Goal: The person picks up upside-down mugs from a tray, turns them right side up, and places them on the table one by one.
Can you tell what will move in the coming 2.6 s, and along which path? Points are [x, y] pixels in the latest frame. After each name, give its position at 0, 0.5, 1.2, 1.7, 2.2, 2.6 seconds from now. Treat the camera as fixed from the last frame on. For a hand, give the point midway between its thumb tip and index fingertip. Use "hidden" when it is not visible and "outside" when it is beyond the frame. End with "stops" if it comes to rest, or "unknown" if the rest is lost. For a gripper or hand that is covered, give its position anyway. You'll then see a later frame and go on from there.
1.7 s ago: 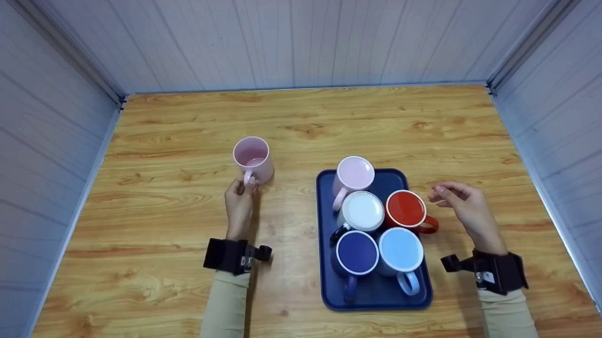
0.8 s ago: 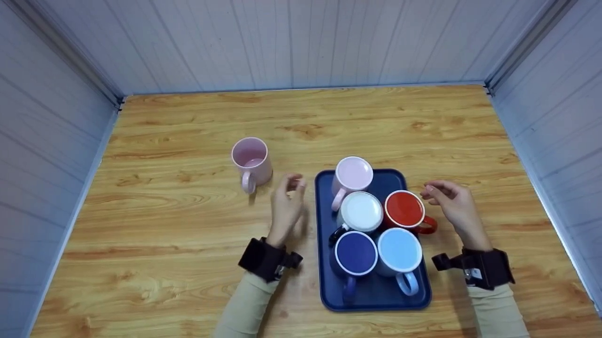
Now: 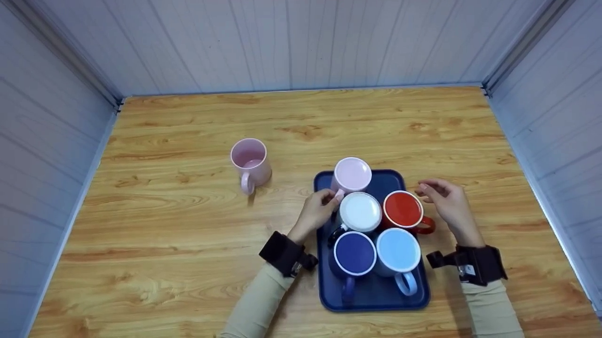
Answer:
pink mug: [352, 177] [352, 177] [349, 175] [346, 173] [348, 169] [349, 163]
left hand: [337, 196] [337, 197] [332, 191] [329, 189] [330, 184] [331, 179]
right hand: [417, 181] [415, 182] [418, 185] [411, 188] [396, 192] [392, 194]

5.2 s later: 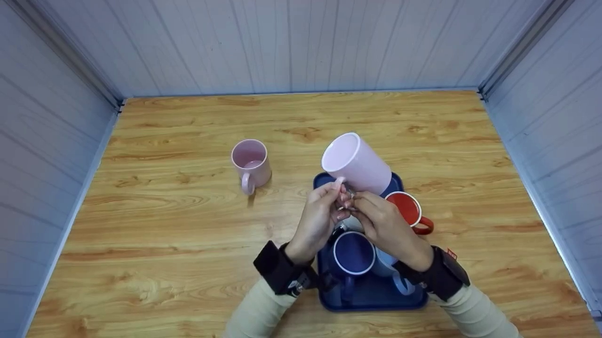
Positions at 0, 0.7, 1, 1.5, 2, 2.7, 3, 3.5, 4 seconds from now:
pink mug: [357, 164] [358, 165] [355, 166] [355, 166] [353, 165] [352, 158] [345, 156] [342, 157] [331, 161]
right hand: [346, 207] [348, 208] [347, 208] [350, 208] [353, 205] [361, 198] [363, 196] [362, 187] [348, 195]

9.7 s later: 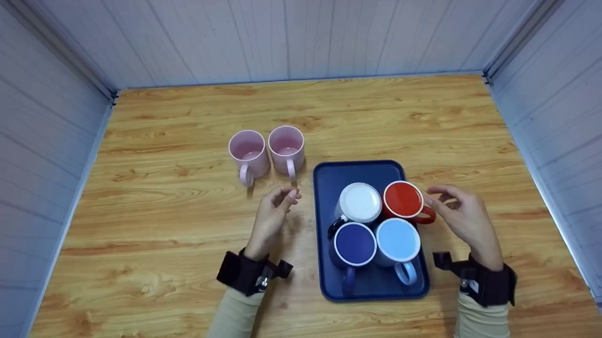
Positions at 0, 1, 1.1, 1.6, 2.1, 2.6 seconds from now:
red mug: [402, 202] [402, 202] [402, 202] [402, 202] [407, 194] [410, 176]
left hand: [294, 190] [312, 197] [314, 198] [322, 201] [321, 201] [331, 204]
right hand: [425, 193] [421, 210] [421, 211] [419, 215] [427, 211] [426, 201]

